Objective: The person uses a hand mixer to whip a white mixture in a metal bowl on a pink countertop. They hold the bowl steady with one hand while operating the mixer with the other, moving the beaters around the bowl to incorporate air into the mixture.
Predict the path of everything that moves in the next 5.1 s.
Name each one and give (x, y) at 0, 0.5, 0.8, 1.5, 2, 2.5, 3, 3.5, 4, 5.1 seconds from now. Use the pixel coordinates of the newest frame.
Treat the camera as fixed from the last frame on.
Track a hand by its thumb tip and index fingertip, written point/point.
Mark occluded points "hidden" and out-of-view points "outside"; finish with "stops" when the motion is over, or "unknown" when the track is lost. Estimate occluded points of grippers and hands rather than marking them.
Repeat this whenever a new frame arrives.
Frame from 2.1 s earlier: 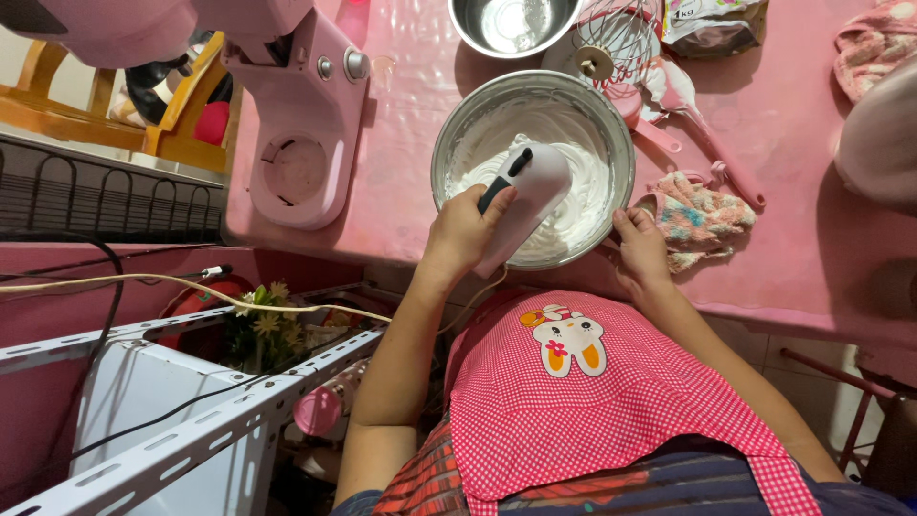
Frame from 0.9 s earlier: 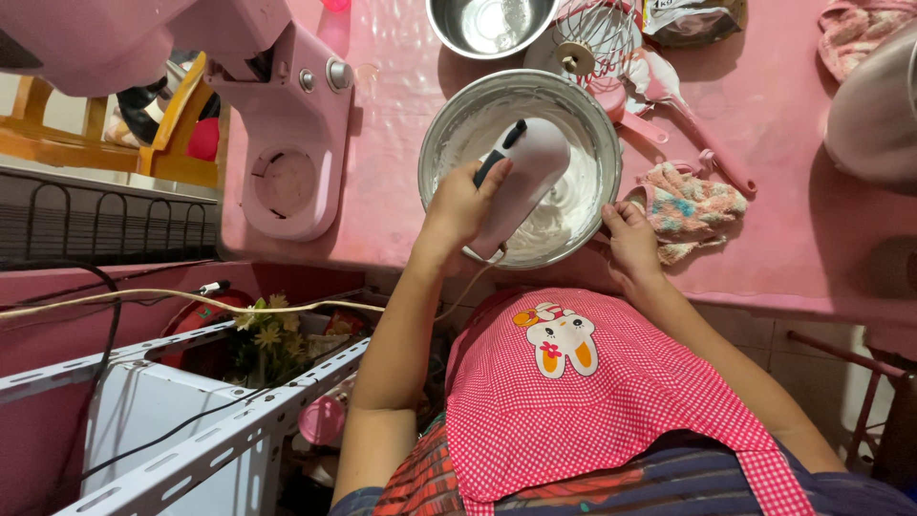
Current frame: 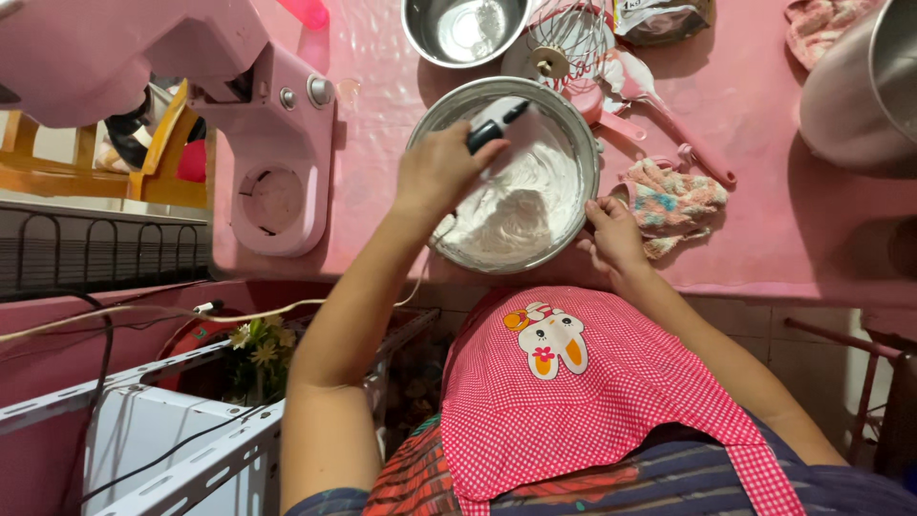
pale pink hand mixer with dark handle: (489, 146) (445, 194) (457, 218) (534, 130) (458, 147) (420, 217) (454, 219) (530, 161) (466, 151) (502, 170)
left hand: (509, 145)/(476, 153) (453, 188)/(426, 200) (445, 218)/(433, 230) (546, 133)/(523, 137) (473, 139)/(438, 143) (401, 205)/(390, 225) (434, 208)/(429, 228) (521, 151)/(502, 164) (468, 154)/(443, 162) (502, 169)/(481, 186)

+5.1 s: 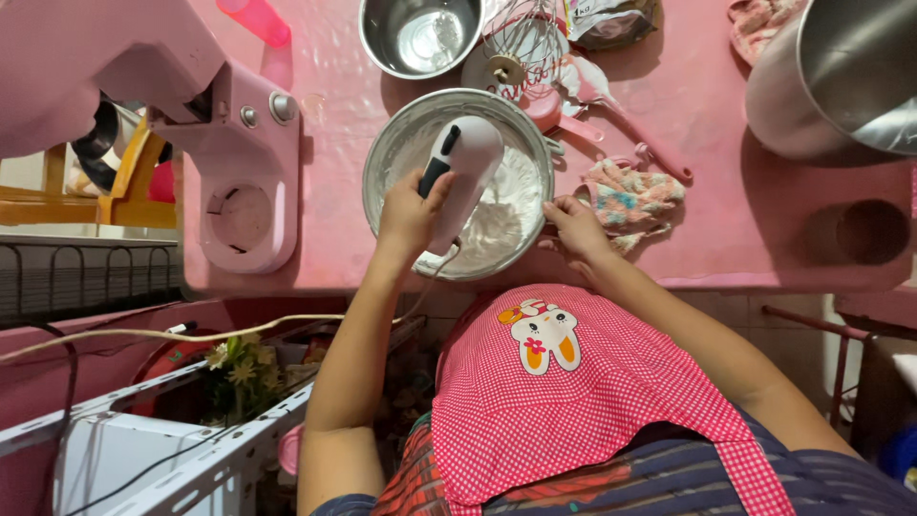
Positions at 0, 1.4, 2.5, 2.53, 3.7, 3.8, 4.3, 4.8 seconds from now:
pale pink hand mixer with dark handle: (457, 175) (430, 184) (436, 158) (431, 157) (451, 166) (452, 163) (406, 183) (439, 189)
left hand: (455, 174)/(439, 191) (426, 167)/(413, 186) (438, 163)/(408, 170) (433, 160)/(404, 168) (448, 173)/(422, 183) (453, 170)/(424, 177) (410, 175)/(387, 188) (426, 176)/(414, 182)

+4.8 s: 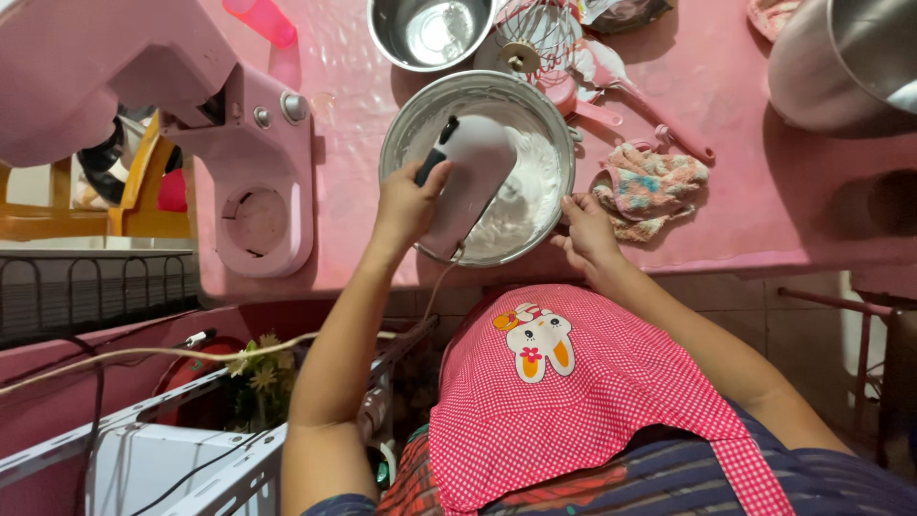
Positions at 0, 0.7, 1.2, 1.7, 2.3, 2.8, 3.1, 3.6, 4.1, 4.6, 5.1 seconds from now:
pale pink hand mixer with dark handle: (464, 178) (435, 198) (476, 167) (490, 169) (467, 207) (469, 204) (482, 197) (483, 198) (475, 191) stops
left hand: (452, 164)/(437, 172) (429, 192)/(411, 205) (485, 161)/(460, 178) (492, 158)/(472, 181) (469, 206)/(445, 223) (479, 209)/(451, 228) (492, 208)/(460, 227) (491, 197)/(462, 217) (474, 194)/(447, 221) (472, 189)/(449, 216) (462, 186)/(444, 213)
right hand: (565, 195)/(566, 201) (567, 197)/(570, 203) (569, 179)/(577, 178) (567, 169)/(576, 158) (516, 189)/(517, 181) (482, 217)/(482, 206) (499, 211)/(496, 203) (609, 202)/(605, 195) (629, 217)/(642, 228) (639, 226)/(637, 213) (650, 221)/(633, 225)

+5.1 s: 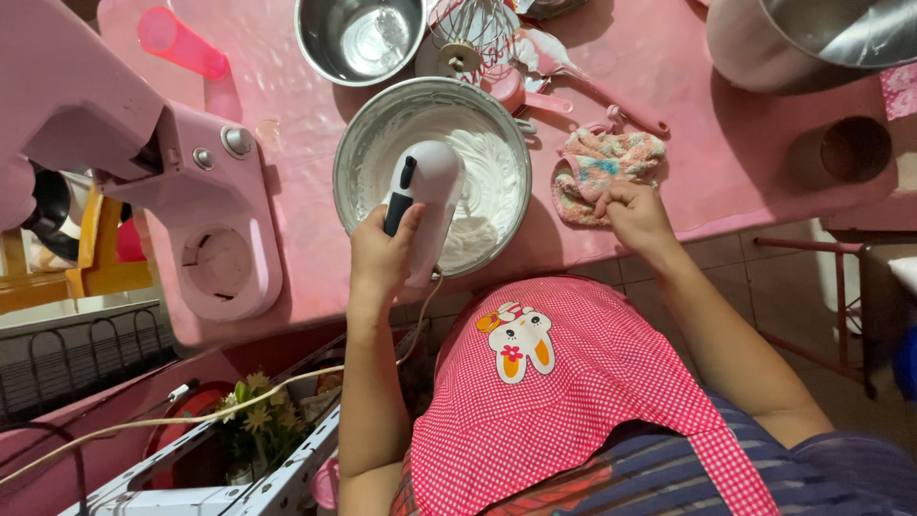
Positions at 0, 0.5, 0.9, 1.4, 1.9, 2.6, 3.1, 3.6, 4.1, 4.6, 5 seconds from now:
pale pink hand mixer with dark handle: (424, 202) (435, 189) (427, 196) (416, 224) (432, 151) (400, 231) (479, 202) (460, 157) (424, 193) (442, 229) (470, 167)
left hand: (415, 204)/(402, 233) (430, 185)/(416, 218) (417, 191)/(405, 216) (406, 225)/(395, 238) (441, 157)/(409, 171) (406, 231)/(384, 246) (473, 201)/(457, 222) (467, 152)/(437, 180) (434, 185)/(404, 202) (444, 219)/(426, 235) (466, 160)/(451, 177)
right hand: (610, 206)/(594, 213) (557, 189)/(556, 165) (522, 166)/(522, 150) (521, 166)/(522, 155) (520, 166)/(523, 158) (531, 163)/(533, 170) (553, 176)/(556, 176) (553, 174)/(555, 173) (559, 166)/(563, 168) (563, 175)/(565, 174) (557, 178)/(560, 178)

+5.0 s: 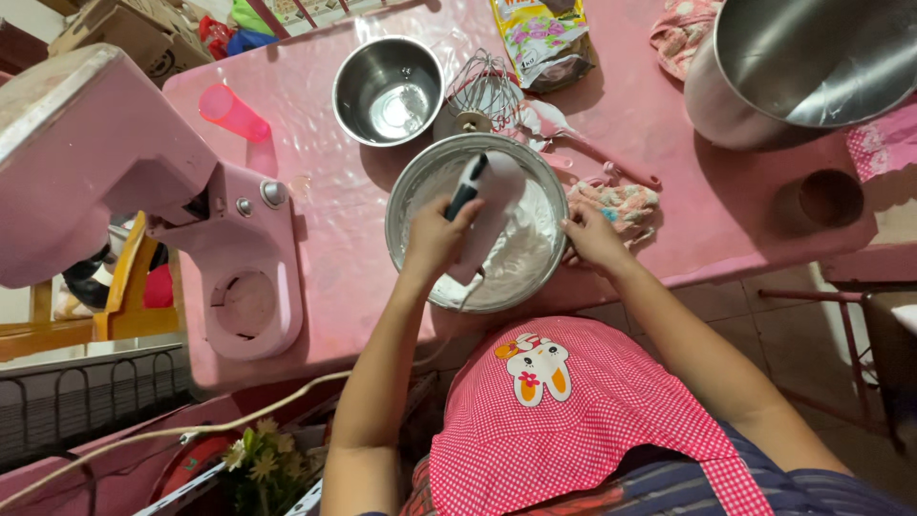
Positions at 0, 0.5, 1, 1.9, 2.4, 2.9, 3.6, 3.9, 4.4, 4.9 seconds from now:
pale pink hand mixer with dark handle: (483, 208) (475, 176) (500, 240) (427, 189) (476, 206) (447, 252) (480, 195) (445, 231) (440, 252) (461, 192)
left hand: (480, 200)/(465, 217) (469, 165)/(461, 189) (502, 230)/(479, 248) (417, 180)/(408, 197) (459, 194)/(458, 220) (453, 238)/(431, 259) (488, 194)/(464, 214) (449, 223)/(429, 244) (439, 245)/(418, 269) (452, 180)/(443, 201)

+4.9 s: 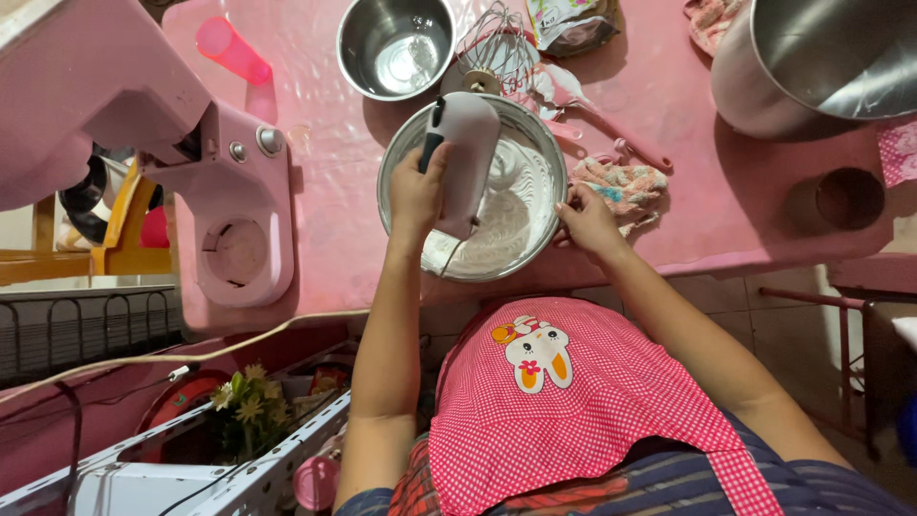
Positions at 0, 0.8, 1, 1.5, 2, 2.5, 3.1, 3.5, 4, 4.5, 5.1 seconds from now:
pale pink hand mixer with dark handle: (458, 158) (412, 231) (406, 199) (451, 142) (472, 210) (401, 234) (411, 142) (475, 148) (421, 230) (463, 192) (432, 162)
left hand: (448, 144)/(439, 165) (409, 226)/(389, 241) (398, 194)/(381, 217) (435, 129)/(435, 159) (452, 199)/(446, 223) (395, 230)/(371, 249) (400, 134)/(388, 158) (463, 134)/(452, 162) (420, 221)/(402, 230) (455, 180)/(447, 191) (442, 163)/(412, 173)

